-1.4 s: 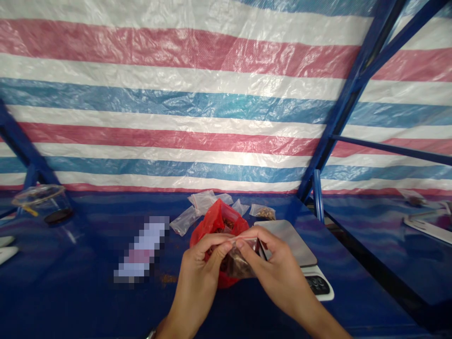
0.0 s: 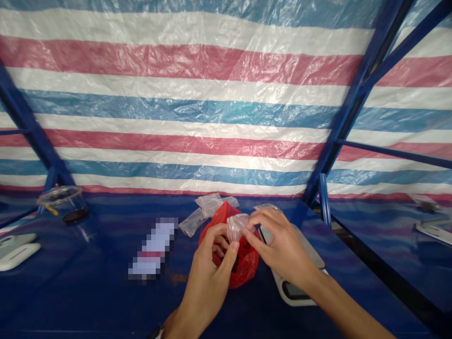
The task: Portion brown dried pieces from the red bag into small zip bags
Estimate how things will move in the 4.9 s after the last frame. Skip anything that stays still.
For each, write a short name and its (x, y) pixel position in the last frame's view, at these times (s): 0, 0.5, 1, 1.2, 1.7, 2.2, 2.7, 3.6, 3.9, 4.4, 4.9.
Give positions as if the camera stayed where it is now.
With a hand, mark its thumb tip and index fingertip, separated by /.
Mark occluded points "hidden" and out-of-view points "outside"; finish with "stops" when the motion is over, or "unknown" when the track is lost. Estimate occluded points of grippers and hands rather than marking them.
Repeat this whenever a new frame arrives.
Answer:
small clear zip bag: (237, 226) (238, 227) (233, 253) (231, 250) (215, 248) (203, 246) (199, 240) (213, 242) (220, 247) (217, 246) (209, 238)
small clear plastic cup: hidden hidden hidden hidden (239, 234) (239, 242) (234, 240) (233, 230) (228, 237) (225, 238) (236, 218)
left hand: (234, 239)/(234, 233) (236, 239)/(231, 249) (222, 253)/(238, 236) (225, 247)/(232, 237) (206, 244)/(208, 248) (210, 238)/(212, 251) (213, 232)/(214, 239) (218, 242)/(218, 220) (218, 246)/(223, 218) (223, 249)/(218, 219) (218, 235)/(214, 217)
right hand: (248, 227)/(250, 231) (240, 236)/(241, 240) (235, 252)/(230, 259) (238, 239)/(233, 246) (239, 238)/(241, 234) (244, 246)/(238, 243) (231, 244)/(230, 243) (238, 237)/(230, 229) (231, 244)/(225, 234) (240, 242)/(219, 232) (245, 227)/(233, 213)

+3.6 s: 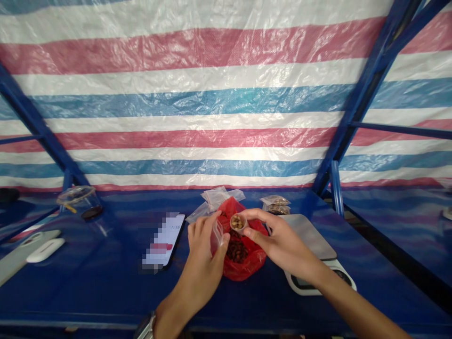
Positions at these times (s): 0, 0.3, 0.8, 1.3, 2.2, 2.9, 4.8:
small clear zip bag: (217, 235) (224, 240) (222, 238) (215, 231) (224, 255) hidden (206, 233)
small clear plastic cup: (238, 222) (233, 230) (230, 231) (240, 211) (250, 237) (239, 238) (235, 232)
left hand: (224, 234)/(224, 213) (224, 238)/(228, 211) (230, 241)/(224, 213) (224, 228)/(219, 211) (237, 245)/(236, 251) unknown
right hand: (243, 229)/(236, 221) (237, 237)/(231, 227) (245, 234)/(224, 225) (250, 220)/(238, 206) (263, 246)/(246, 242) (240, 245)/(231, 238) (239, 236)/(232, 230)

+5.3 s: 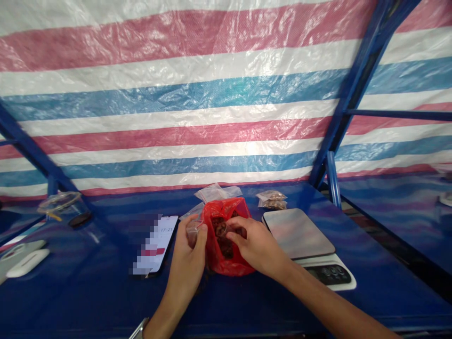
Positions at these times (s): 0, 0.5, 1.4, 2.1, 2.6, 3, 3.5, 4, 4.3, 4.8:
small clear zip bag: (194, 234) (208, 241) (193, 238) (196, 236) (198, 235) (198, 236) (195, 233) (207, 240) stops
small clear plastic cup: (232, 231) (221, 231) (229, 226) (228, 229) (226, 231) (224, 238) (224, 223) (212, 232) stops
left hand: (206, 222)/(199, 215) (220, 237)/(213, 217) (205, 228)/(198, 216) unknown
right hand: (229, 234)/(222, 230) (226, 234)/(215, 224) (232, 230)/(222, 222) (230, 232)/(225, 225) (231, 235)/(222, 229) (226, 242)/(219, 234) (231, 226)/(223, 220) (221, 233)/(204, 227) (217, 234)/(208, 224) (221, 233)/(207, 226)

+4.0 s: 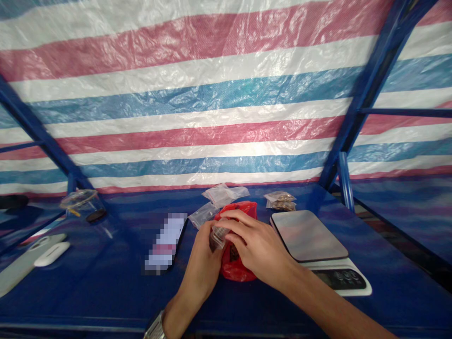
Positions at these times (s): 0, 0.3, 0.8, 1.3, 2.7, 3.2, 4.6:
small clear zip bag: (216, 239) (214, 239) (216, 240) (214, 238) (246, 233) (250, 242) (240, 244)
left hand: (225, 236)/(224, 224) (225, 235)/(223, 226) (224, 235)/(223, 224) (223, 234)/(220, 227) (242, 244)/(239, 222) (238, 250)/(234, 233) (239, 254)/(231, 228)
right hand: (230, 232)/(214, 225) (227, 233)/(217, 223) (231, 233)/(217, 225) (230, 229)/(222, 218) (246, 214)/(240, 219) (245, 218)/(240, 228) (235, 229)/(226, 223)

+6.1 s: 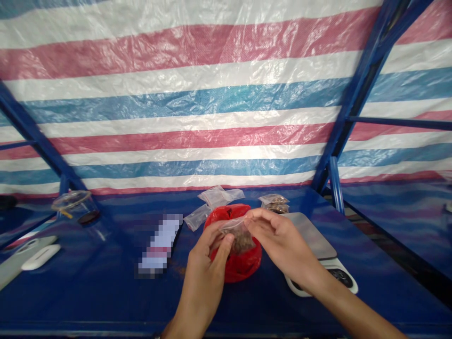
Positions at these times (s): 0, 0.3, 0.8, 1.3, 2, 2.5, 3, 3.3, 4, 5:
small clear zip bag: (239, 236) (235, 240) (298, 237) (298, 236) (298, 236) (294, 240) (245, 230) (238, 237) (237, 242) (238, 251)
left hand: (232, 233)/(232, 222) (232, 232)/(235, 228) (225, 234)/(228, 223) (226, 236)/(231, 230) (230, 241)/(235, 236) (230, 241)/(235, 238) (240, 253)/(236, 238) (227, 245)/(226, 234) (228, 253)/(214, 234) (231, 254)/(216, 227)
right hand: (243, 219)/(242, 226) (238, 228)/(237, 234) (290, 213)/(285, 208) (308, 192)/(297, 188) (305, 195)/(294, 191) (287, 222)/(297, 212) (240, 232)/(237, 217) (232, 237)/(225, 225) (231, 246)/(226, 222) (235, 236)/(230, 236)

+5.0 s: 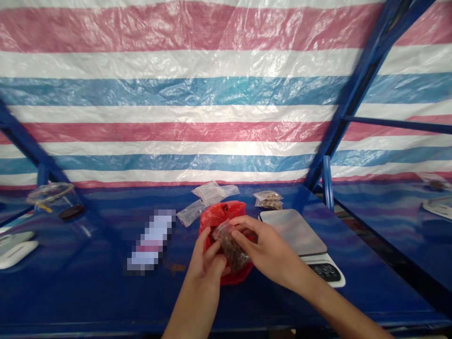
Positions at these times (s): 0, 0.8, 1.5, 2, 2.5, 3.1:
small clear zip bag: (232, 247) (256, 212) (277, 217) (277, 216) (291, 210) (251, 234)
left hand: (225, 250)/(210, 223) (220, 248)/(217, 221) (242, 271)/(236, 266) (236, 262)/(237, 264) (216, 239)/(218, 224) (250, 236)/(245, 220)
right hand: (229, 232)/(224, 232) (268, 202)/(267, 206) (285, 201)/(282, 205) (285, 201)/(282, 204) (297, 195)/(297, 197) (259, 220)/(257, 227)

